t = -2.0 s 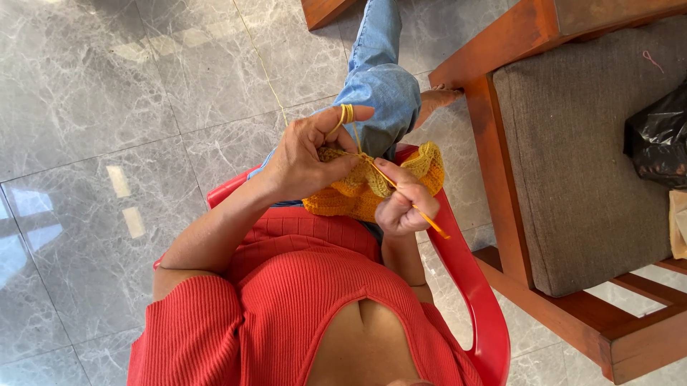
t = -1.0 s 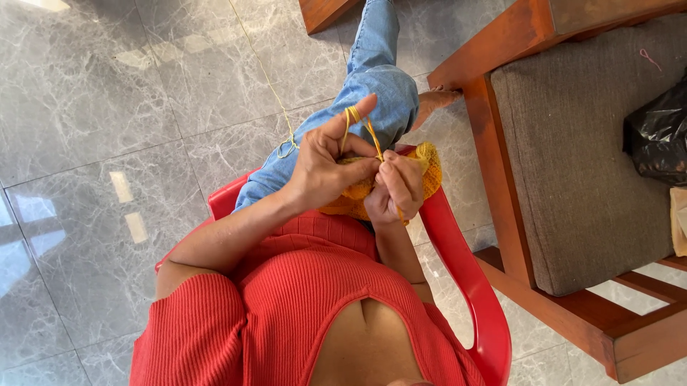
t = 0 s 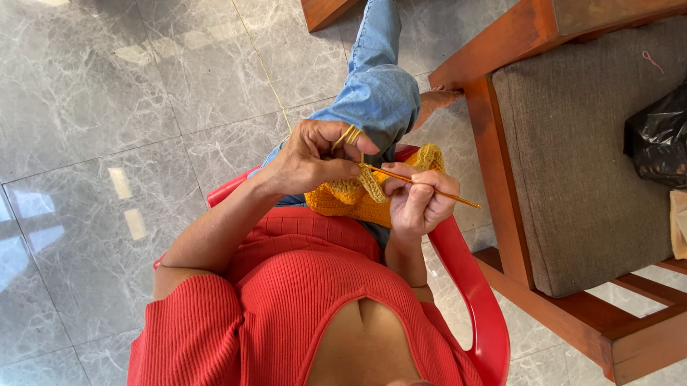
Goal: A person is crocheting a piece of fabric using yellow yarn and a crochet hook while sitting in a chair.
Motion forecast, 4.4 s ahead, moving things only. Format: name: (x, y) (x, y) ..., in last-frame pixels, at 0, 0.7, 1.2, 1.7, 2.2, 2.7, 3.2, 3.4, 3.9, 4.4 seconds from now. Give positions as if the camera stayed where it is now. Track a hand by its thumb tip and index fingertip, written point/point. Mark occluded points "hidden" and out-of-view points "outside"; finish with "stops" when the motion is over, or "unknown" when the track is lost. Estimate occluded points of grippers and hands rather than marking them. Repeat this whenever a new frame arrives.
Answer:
orange crochet hook: (421, 186) (421, 185) (418, 166) (411, 180) (413, 179) (419, 181) (414, 173) (398, 176) (410, 175) (417, 185)
left hand: (363, 173)/(374, 149) (358, 166)/(364, 146) (358, 156)/(357, 143) (350, 127)/(336, 144) (360, 151)/(374, 100) (351, 132)/(374, 143) (381, 174)/(343, 71) (377, 162)/(338, 74) (376, 169)/(343, 68) (368, 167)/(359, 80)
right hand: (426, 186)/(416, 182) (424, 181)/(416, 181) (430, 165)/(421, 163) (426, 175)/(414, 174) (424, 177)/(410, 177) (437, 177)/(424, 175) (426, 177)/(421, 171) (404, 176)/(402, 171) (418, 180)/(414, 170) (428, 191)/(424, 180)

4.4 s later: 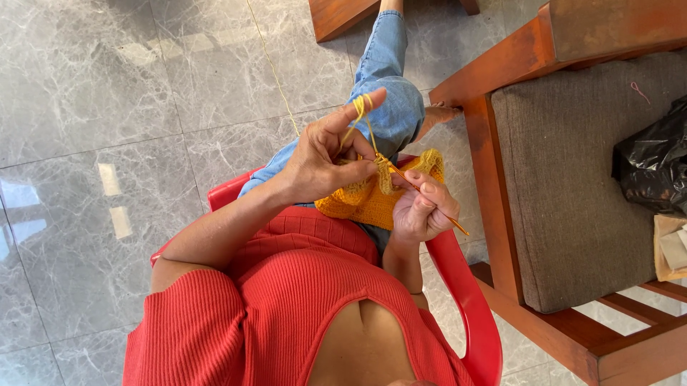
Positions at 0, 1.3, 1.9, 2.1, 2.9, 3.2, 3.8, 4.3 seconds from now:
orange crochet hook: (421, 194) (414, 181) (398, 179) (406, 182) (433, 183) (428, 190) (413, 204) (401, 181)
left hand: (378, 171)/(377, 88) (385, 181)/(391, 96) (386, 178)/(379, 105) (388, 190)/(390, 116) (377, 186)/(398, 139) (374, 182)/(396, 141) (381, 161)/(399, 123) (387, 177)/(388, 117)
right hand: (431, 200)/(428, 190) (428, 184)/(418, 175) (399, 182)/(398, 178) (404, 179)/(413, 185) (453, 185)/(439, 177) (448, 193)/(439, 185) (412, 203)/(412, 191) (397, 193)/(397, 180)

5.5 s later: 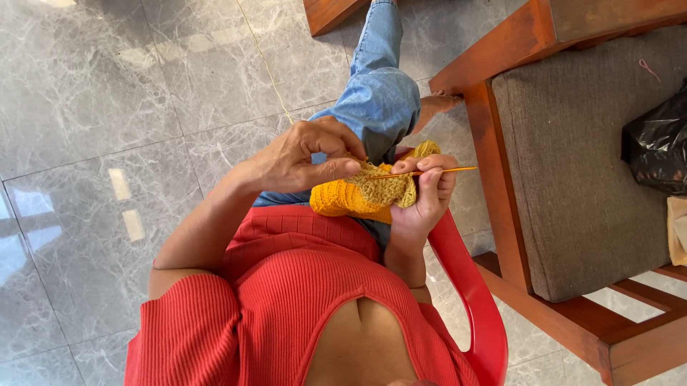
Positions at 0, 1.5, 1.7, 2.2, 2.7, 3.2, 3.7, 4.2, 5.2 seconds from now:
orange crochet hook: (419, 173) (421, 201) (421, 202) (406, 178) (403, 177) (413, 185) (414, 198) (415, 208) (402, 205)
left hand: (360, 165)/(340, 182) (367, 173)/(378, 90) (359, 173)/(385, 115) (391, 171)/(379, 89) (380, 167)/(355, 74) (371, 158)/(368, 93) (359, 162)/(375, 99) (363, 186)/(386, 116) (351, 180)/(387, 138)
right hand: (438, 170)/(425, 170) (433, 208)/(427, 196) (430, 204)/(424, 193) (416, 181)/(413, 172) (409, 183)/(408, 170) (420, 192)/(418, 179) (423, 208)/(419, 195) (417, 217)/(412, 201) (401, 219)/(401, 204)

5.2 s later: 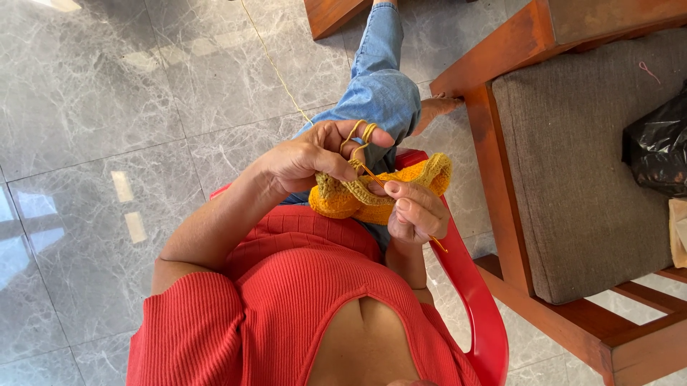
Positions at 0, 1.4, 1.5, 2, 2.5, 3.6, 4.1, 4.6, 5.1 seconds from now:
orange crochet hook: (403, 206) (407, 179) (406, 179) (405, 180) (406, 182) (425, 179) (410, 200) (387, 177) (410, 201)
yellow crocheted fabric with yarn: (371, 193) (372, 194) (373, 194) (375, 191) (380, 181) (370, 193) (370, 188) stops
left hand: (352, 181)/(388, 140) (384, 188)/(392, 123) (391, 191)/(393, 118) (379, 172)/(369, 105) (395, 191)/(394, 119) (365, 178)/(381, 145) (368, 161)/(371, 161) (375, 153)/(377, 122) (372, 170)/(375, 111)
right hand: (402, 220)/(401, 205) (421, 183)/(412, 174) (419, 182)/(410, 173) (406, 182)/(398, 170) (397, 183)/(407, 178) (440, 180)/(429, 175) (412, 195)/(408, 188) (384, 180)/(387, 172) (417, 208)/(416, 195)

